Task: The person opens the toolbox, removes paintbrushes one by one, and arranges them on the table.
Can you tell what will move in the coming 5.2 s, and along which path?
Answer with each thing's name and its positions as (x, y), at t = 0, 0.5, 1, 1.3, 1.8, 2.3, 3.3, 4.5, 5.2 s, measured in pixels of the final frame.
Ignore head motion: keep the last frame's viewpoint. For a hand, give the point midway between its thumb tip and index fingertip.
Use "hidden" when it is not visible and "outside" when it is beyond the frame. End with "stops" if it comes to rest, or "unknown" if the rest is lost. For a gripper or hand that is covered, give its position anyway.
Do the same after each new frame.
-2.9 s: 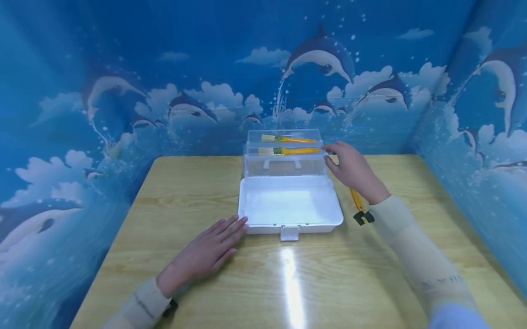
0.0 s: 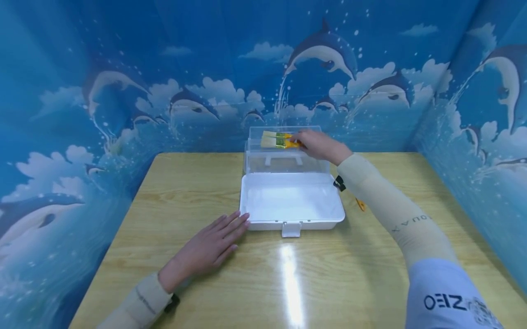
wide paintbrush with yellow handle: (291, 143) (291, 140) (290, 140) (290, 139) (292, 139) (294, 138) (321, 148) (343, 155) (350, 163)
right hand: (293, 147) (294, 145) (293, 144) (293, 142) (296, 142) (299, 142) (328, 151) (347, 159) (355, 167)

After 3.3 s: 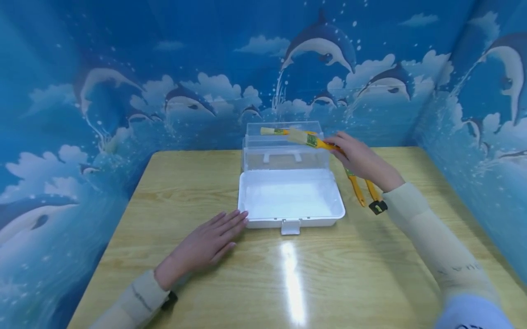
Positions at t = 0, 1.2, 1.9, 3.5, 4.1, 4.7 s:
wide paintbrush with yellow handle: (319, 143) (342, 151) (350, 159) (364, 167) (367, 167) (374, 167)
right hand: (326, 147) (346, 155) (354, 163) (367, 171) (370, 172) (378, 172)

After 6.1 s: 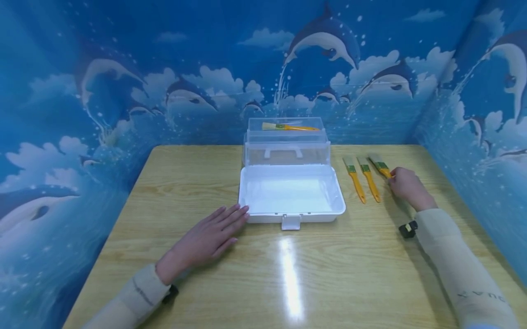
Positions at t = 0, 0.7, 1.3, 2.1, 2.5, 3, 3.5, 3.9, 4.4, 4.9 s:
right hand: (391, 177) (391, 181) (390, 185) (387, 186) (381, 175) (364, 167) (348, 154) (332, 142) (318, 130) (306, 124)

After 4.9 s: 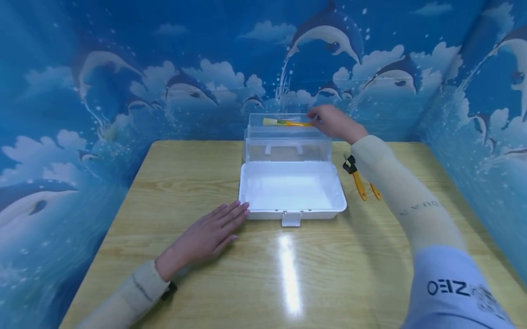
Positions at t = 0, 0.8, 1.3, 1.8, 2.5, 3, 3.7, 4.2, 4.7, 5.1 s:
narrow paintbrush with yellow handle: (291, 123) (291, 123) (290, 123) (292, 122) (292, 119) (293, 115) (295, 113) (297, 113) (302, 116) (306, 119)
right hand: (307, 120) (297, 122) (294, 124) (295, 124) (294, 122) (296, 117) (298, 116) (301, 117) (307, 119) (310, 123)

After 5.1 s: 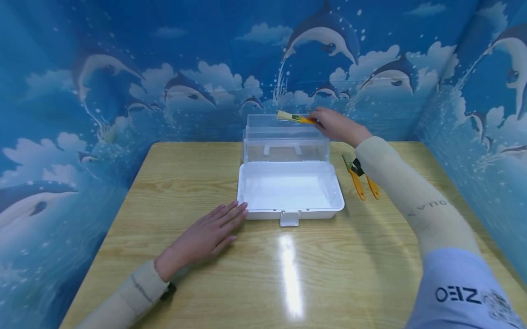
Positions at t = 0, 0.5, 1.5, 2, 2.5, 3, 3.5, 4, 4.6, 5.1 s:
narrow paintbrush with yellow handle: (303, 120) (305, 121) (315, 121) (321, 124) (329, 127) (336, 129) (342, 133) (348, 137) (361, 141) (369, 147)
right hand: (308, 123) (312, 124) (322, 127) (327, 127) (336, 130) (343, 133) (347, 137) (352, 142) (365, 147) (373, 151)

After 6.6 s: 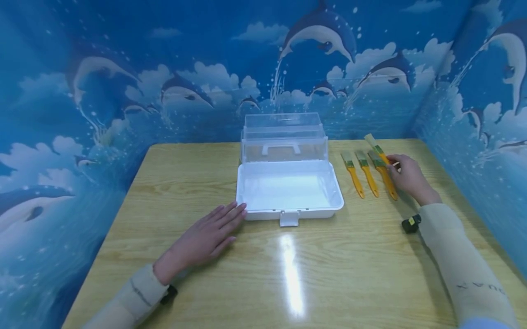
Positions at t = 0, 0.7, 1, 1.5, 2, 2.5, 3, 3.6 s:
narrow paintbrush with yellow handle: (383, 156) (389, 158) (393, 160) (397, 165) (401, 171) stops
right hand: (386, 161) (391, 164) (394, 165) (399, 169) (404, 175) stops

